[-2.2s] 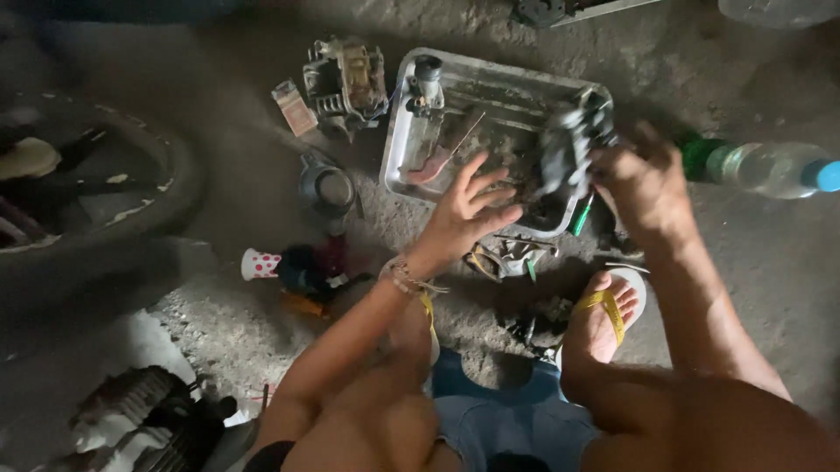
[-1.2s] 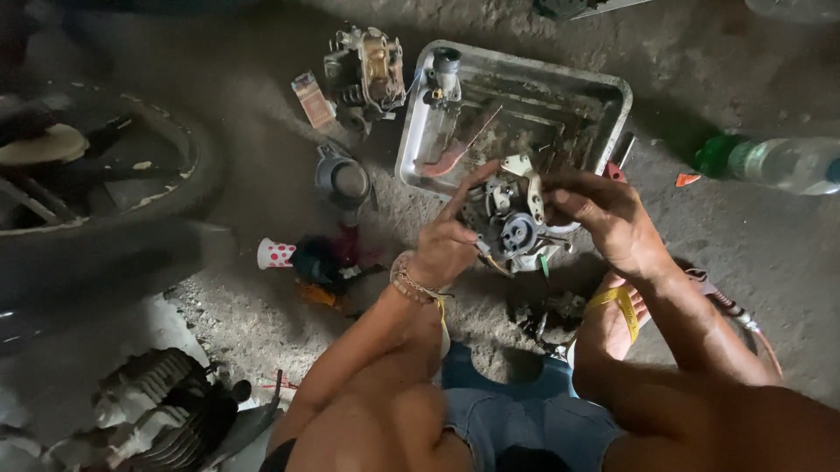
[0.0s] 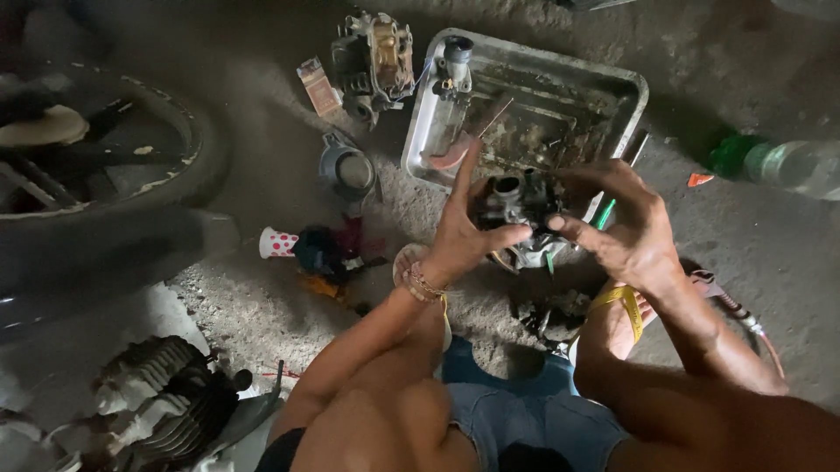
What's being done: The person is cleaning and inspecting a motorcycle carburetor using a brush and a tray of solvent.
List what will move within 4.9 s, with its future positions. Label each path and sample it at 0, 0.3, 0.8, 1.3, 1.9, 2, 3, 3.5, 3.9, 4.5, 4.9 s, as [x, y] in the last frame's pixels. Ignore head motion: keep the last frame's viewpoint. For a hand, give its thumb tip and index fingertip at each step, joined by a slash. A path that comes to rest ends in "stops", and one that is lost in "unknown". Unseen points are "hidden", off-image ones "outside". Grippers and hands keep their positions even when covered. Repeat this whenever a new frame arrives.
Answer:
black and silver carburetor: [521, 210] [523, 215] [521, 225] [506, 201] [519, 213] [522, 213] [493, 173] [514, 190] [527, 176] [521, 221] [508, 269]
left hand: [527, 240]/[475, 145] [539, 243]/[481, 143] [523, 239]/[471, 152] [511, 210]/[456, 146] [527, 222]/[479, 149] [526, 216]/[480, 152] [502, 213]/[485, 168] [491, 178]/[519, 187] [501, 190]/[543, 214] [506, 233]/[486, 151] [508, 280]/[509, 211]
right hand: [549, 225]/[562, 175] [549, 222]/[553, 190] [550, 249]/[544, 198] [613, 227]/[601, 193] [540, 243]/[541, 174] [535, 270]/[536, 173] [515, 236]/[532, 161] [493, 235]/[531, 175] [518, 218]/[555, 131] [521, 260]/[539, 129] [520, 284]/[508, 202]

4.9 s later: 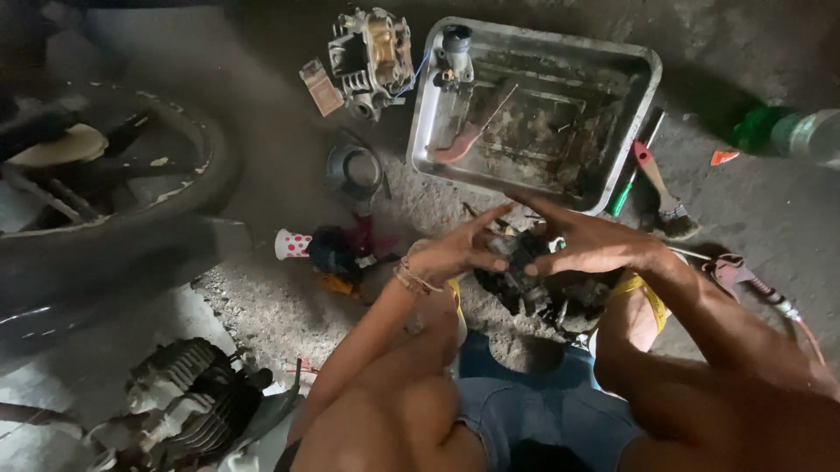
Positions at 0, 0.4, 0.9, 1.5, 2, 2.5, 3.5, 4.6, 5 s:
black and silver carburetor: [516, 262] [486, 248] [440, 209] [448, 207] [415, 215] [421, 214] [408, 216] stops
metal intake manifold with rubber collar: [453, 56] [453, 56] [453, 56] [453, 56] [453, 56] [453, 56] hidden [472, 143] [473, 135]
red-handled paintbrush: [659, 190] [659, 190] [659, 190] [659, 190] hidden hidden [658, 178] [758, 152] [696, 146]
left hand: [516, 274]/[516, 202] [474, 249]/[483, 203] [422, 224]/[422, 173] [433, 222]/[417, 192] [408, 214]/[389, 193] [413, 214]/[394, 195] [450, 68]/[462, 31] [459, 160]/[477, 115] [440, 130]/[501, 124]
right hand: [526, 278]/[512, 194] [578, 173]/[574, 97] [546, 181]/[551, 139] [536, 195]/[538, 157] [548, 176]/[555, 138] [557, 182]/[563, 147] [650, 213]/[678, 185] [691, 159]/[673, 163] [601, 191]/[613, 169]

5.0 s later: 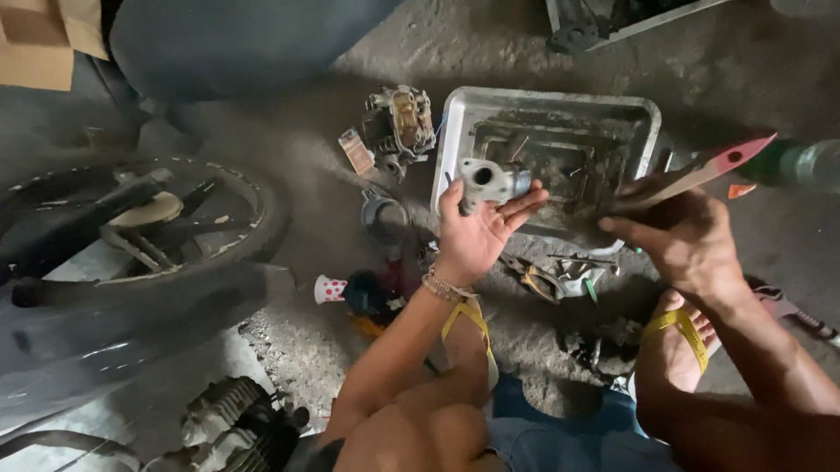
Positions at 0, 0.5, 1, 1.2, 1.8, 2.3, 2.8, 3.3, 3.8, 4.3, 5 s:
metal intake manifold with rubber collar: [490, 184] [482, 197] [515, 211] [513, 213] [514, 217] [528, 259] [529, 266] [530, 271] [530, 271] hidden hidden
red-handled paintbrush: [682, 181] [650, 202] [691, 218] [624, 275] [684, 160] [637, 198] [595, 233] [474, 235] [517, 208] [584, 226] [582, 209]
plastic solvent bottle with blue cap: [794, 163] [794, 163] [794, 163] [794, 163] [794, 163] [794, 163] [794, 163] [794, 163] [748, 206] [760, 259] [718, 230]
left hand: [458, 181]/[512, 173] [447, 184]/[513, 188] [478, 187]/[544, 192] [484, 185]/[556, 190] [487, 192]/[532, 186] [552, 271]/[527, 212] [560, 270]/[557, 236] [476, 248]/[458, 245] [525, 174]/[520, 167] [568, 184]/[553, 170] [572, 163]/[565, 149]
right hand: [609, 226]/[619, 206] [591, 231]/[590, 209] [617, 221]/[615, 207] [585, 268]/[558, 246] [598, 198]/[602, 170] [624, 236]/[639, 210] [581, 256]/[579, 226] [748, 194]/[836, 189] [725, 247]/[751, 158] [704, 292]/[722, 192] [673, 265]/[676, 185]

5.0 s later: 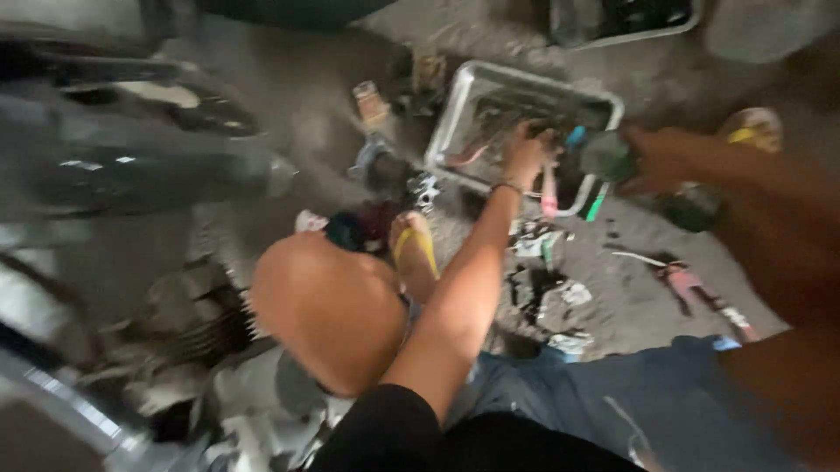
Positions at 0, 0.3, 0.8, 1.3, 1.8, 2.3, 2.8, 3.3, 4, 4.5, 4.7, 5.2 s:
red-handled paintbrush: [549, 173] [561, 162] [561, 167] [556, 186] [552, 181] [551, 189] [551, 195] [551, 192] [545, 186] [550, 187] stops
plastic solvent bottle with blue cap: [648, 177] [645, 190] [611, 180] [614, 178] [624, 173] [625, 180] [628, 181] [634, 185] [637, 185] stops
left hand: [547, 132]/[542, 125] [569, 137]/[560, 119] [540, 131]/[551, 130] [550, 141]/[551, 137] [555, 147]/[553, 150] [560, 157]/[559, 150] [540, 155]/[556, 156] [564, 149]/[566, 147] [551, 146]/[565, 156] [556, 152]/[570, 153] [558, 156]/[569, 154] [563, 149]/[568, 153]
right hand: [613, 197]/[623, 143] [594, 205]/[630, 163] [557, 172]/[604, 163] [568, 173]/[611, 184] [578, 172]/[619, 181] [579, 176]/[613, 183] [583, 177]/[621, 189] [590, 179]/[623, 190] [588, 187]/[625, 189] [589, 185]/[619, 190] [586, 185]/[615, 188] [592, 185]/[628, 192]

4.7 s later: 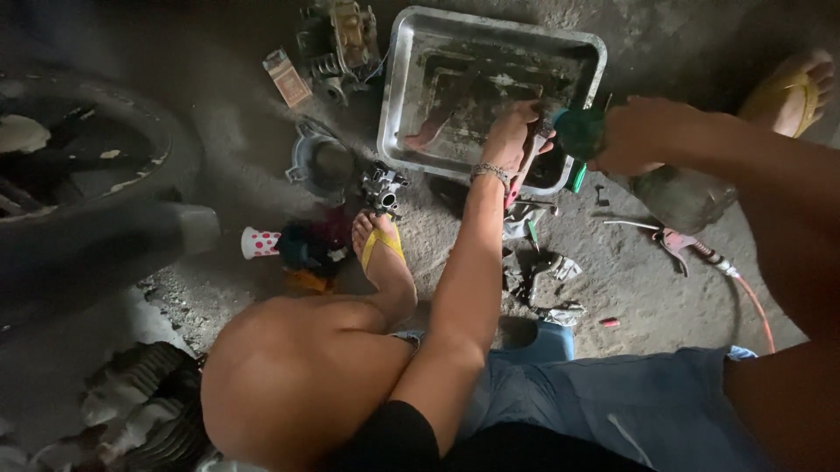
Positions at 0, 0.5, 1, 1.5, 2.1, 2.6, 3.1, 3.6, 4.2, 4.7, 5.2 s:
metal intake manifold with rubber collar: hidden hidden hidden hidden [499, 217] [499, 217] [496, 214] [503, 144] [489, 122] [490, 77] [559, 22]
red-handled paintbrush: [532, 152] [532, 149] [526, 153] [527, 139] [544, 138] [567, 127] [572, 114] [632, 82] [611, 76] [572, 101] [595, 57]
plastic solvent bottle with blue cap: [646, 161] [652, 160] [649, 159] [691, 76] hidden hidden hidden hidden [758, 22] stops
left hand: [535, 113]/[548, 107] [542, 104]/[548, 107] [538, 108]/[538, 111] [533, 101]/[529, 94] [530, 113]/[519, 116] [499, 142]/[487, 137] [505, 225]/[475, 186] [491, 147]/[472, 103] [490, 126]/[458, 78] [476, 33]/[451, 56] outside
right hand: [582, 166]/[615, 160] [589, 165]/[632, 167] [594, 168]/[631, 139] [679, 104]/[700, 77] [674, 116]/[697, 114] [551, 130]/[562, 119] [545, 107]/[559, 110] [608, 73]/[617, 69] [560, 74]/[575, 72] [514, 91]/[539, 76] [541, 24]/[552, 31]

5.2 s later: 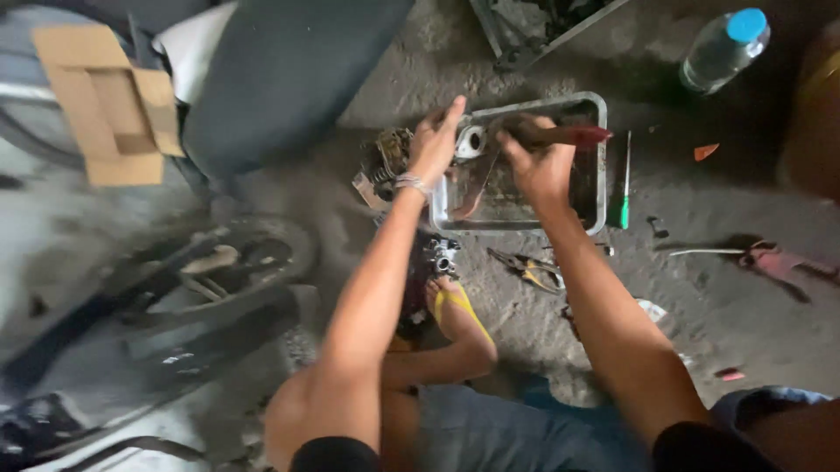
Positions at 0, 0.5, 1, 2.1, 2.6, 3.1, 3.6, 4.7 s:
metal intake manifold with rubber collar: [466, 140] [452, 148] [440, 132] [458, 115] [443, 101] [463, 121] [458, 104] [461, 95]
red-handled paintbrush: [549, 135] [527, 142] [526, 127] [542, 75] [548, 89] [557, 42] [563, 108] [546, 126]
left hand: [473, 93]/[464, 110] [451, 90]/[427, 111] [428, 96]/[396, 109] [469, 131]/[432, 73] [429, 88]/[409, 53] [462, 143]/[410, 64] [463, 138]/[394, 42] [470, 134]/[389, 34]
right hand: [494, 130]/[509, 129] [476, 135]/[487, 129] [462, 129]/[481, 118] [483, 87]/[496, 105] [480, 85]/[490, 108] [484, 52]/[494, 50] [498, 99]/[513, 75] [492, 103]/[495, 115]

